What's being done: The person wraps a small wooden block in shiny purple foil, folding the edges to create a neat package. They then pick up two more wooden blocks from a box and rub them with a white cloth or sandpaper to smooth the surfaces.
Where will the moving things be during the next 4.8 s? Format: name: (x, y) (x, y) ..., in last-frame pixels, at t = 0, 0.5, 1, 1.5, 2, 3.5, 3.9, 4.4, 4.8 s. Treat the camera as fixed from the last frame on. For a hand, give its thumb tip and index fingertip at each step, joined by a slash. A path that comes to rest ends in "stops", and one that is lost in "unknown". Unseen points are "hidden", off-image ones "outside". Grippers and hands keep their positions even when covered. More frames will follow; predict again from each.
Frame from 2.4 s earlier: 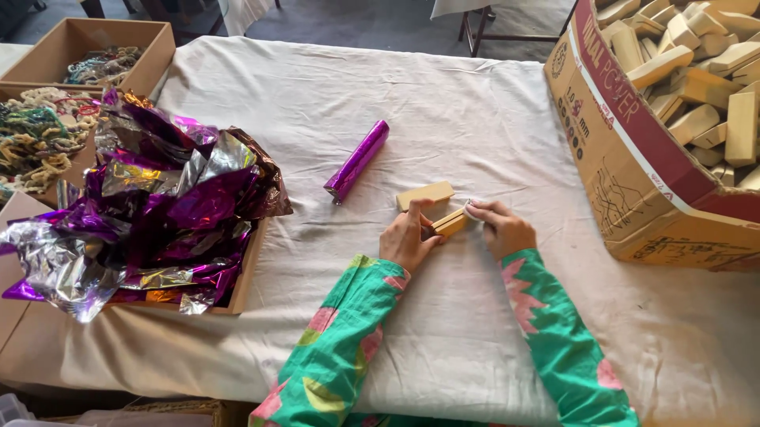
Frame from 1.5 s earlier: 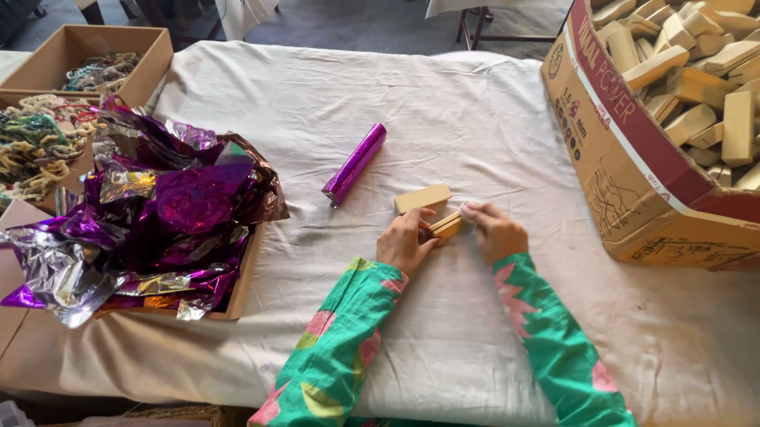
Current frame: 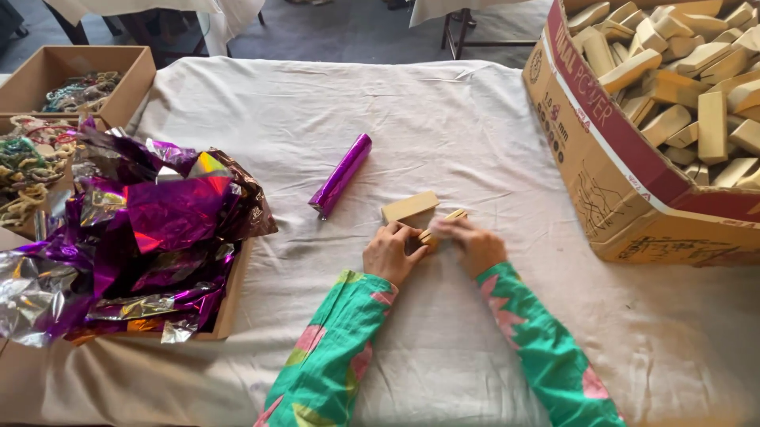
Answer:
wooden block: (441, 230) (432, 233) (426, 238) (434, 233) (438, 226) (441, 225) (438, 228) stops
small white cloth: (437, 225) (451, 226) (441, 224) (452, 222) (466, 217) (434, 227) (459, 222) (441, 227) (452, 220)
left hand: (428, 247)/(417, 234) (425, 247)/(416, 229) (420, 251)/(414, 231) (422, 249)/(417, 230) (423, 240)/(420, 222) (425, 244)/(411, 218) stops
right hand: (455, 236)/(435, 224) (463, 233)/(444, 219) (457, 237)/(436, 221) (461, 233)/(443, 220) (475, 226)/(459, 210) (452, 238)/(432, 220) (466, 232)/(450, 215) (455, 238)/(434, 222) (462, 234)/(440, 217)

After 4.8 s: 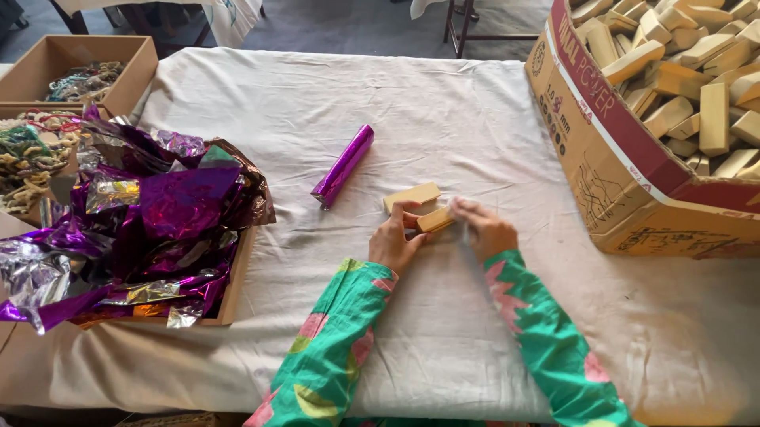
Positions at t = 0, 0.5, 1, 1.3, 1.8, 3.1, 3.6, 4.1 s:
small white cloth: (457, 210) (442, 216) (428, 222) (461, 208) (459, 208) (454, 221) (462, 211) (462, 211)
right hand: (467, 224)/(446, 207) (459, 229)/(438, 214) (453, 230)/(431, 216) (473, 219)/(453, 205) (468, 221)/(450, 206) (466, 228)/(445, 213) (471, 222)/(453, 207) (474, 224)/(453, 209)

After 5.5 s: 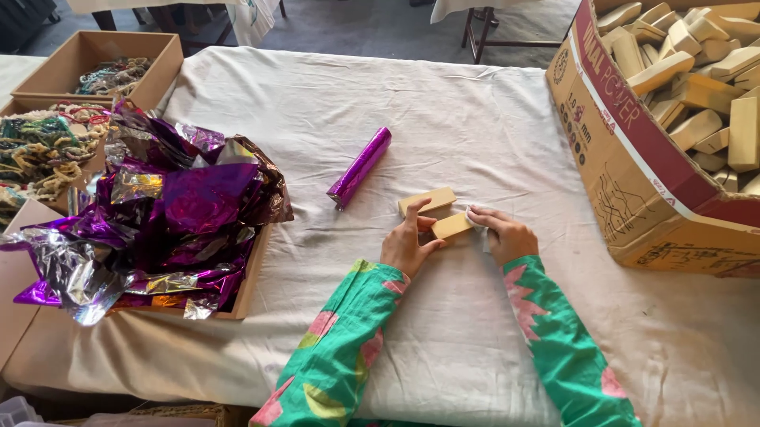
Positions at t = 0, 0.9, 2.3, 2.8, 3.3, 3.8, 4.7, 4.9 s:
wooden block: (456, 225) (458, 225) (455, 225) (460, 226) (458, 225) (443, 236) (456, 234) (450, 234)
wooden block: (427, 202) (427, 202) (427, 202) (427, 202) (430, 203) (431, 211) (453, 224) (448, 225)
small white cloth: (475, 219) (476, 221) (475, 220) (532, 211) (561, 227) stops
left hand: (443, 243)/(427, 199) (439, 243)/(430, 203) (437, 243)/(429, 205) (438, 232)/(425, 210) (418, 220)/(403, 199) (417, 222)/(408, 211) (447, 249)/(447, 221) (430, 249)/(428, 221)
right hand: (487, 229)/(465, 214) (485, 230)/(465, 215) (486, 227)/(466, 212) (528, 218)/(529, 199) (474, 232)/(478, 206) (456, 243)/(462, 214) (472, 227)/(474, 203) (469, 230)/(474, 202)

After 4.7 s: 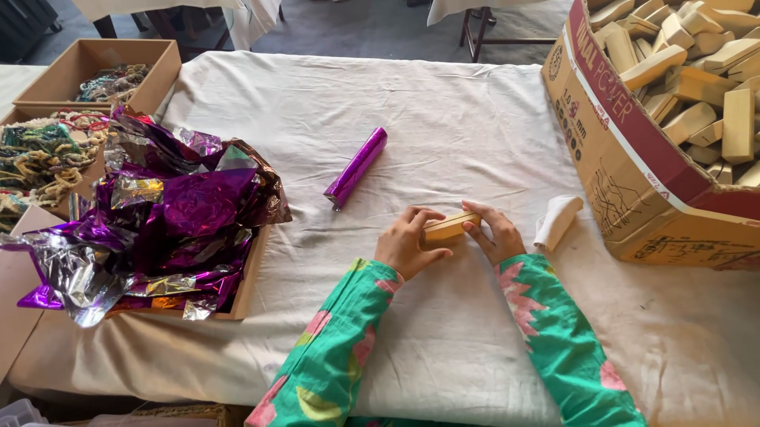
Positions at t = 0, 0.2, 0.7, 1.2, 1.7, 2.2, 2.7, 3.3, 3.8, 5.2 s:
purple and silver foil sheet: (205, 203) (205, 203) (205, 203) (205, 203) (205, 203) (205, 203) (205, 203) (186, 182) (171, 219) (172, 180)
left hand: (440, 247)/(439, 219) (425, 247)/(422, 220) (425, 238)/(426, 210) (419, 235)/(424, 204) (424, 234)/(419, 198) (422, 230)/(423, 207) (425, 229)/(412, 190) (216, 151)/(193, 152) (245, 274)/(214, 254) (202, 206)/(170, 184)
right hand: (465, 224)/(466, 201) (462, 227)/(466, 199) (457, 235)/(458, 212) (467, 236)/(467, 209) (469, 234)/(472, 206) (469, 234)/(469, 207) (469, 233)/(474, 198) (466, 230)/(484, 221) (233, 223)/(223, 207) (222, 239)/(195, 197)

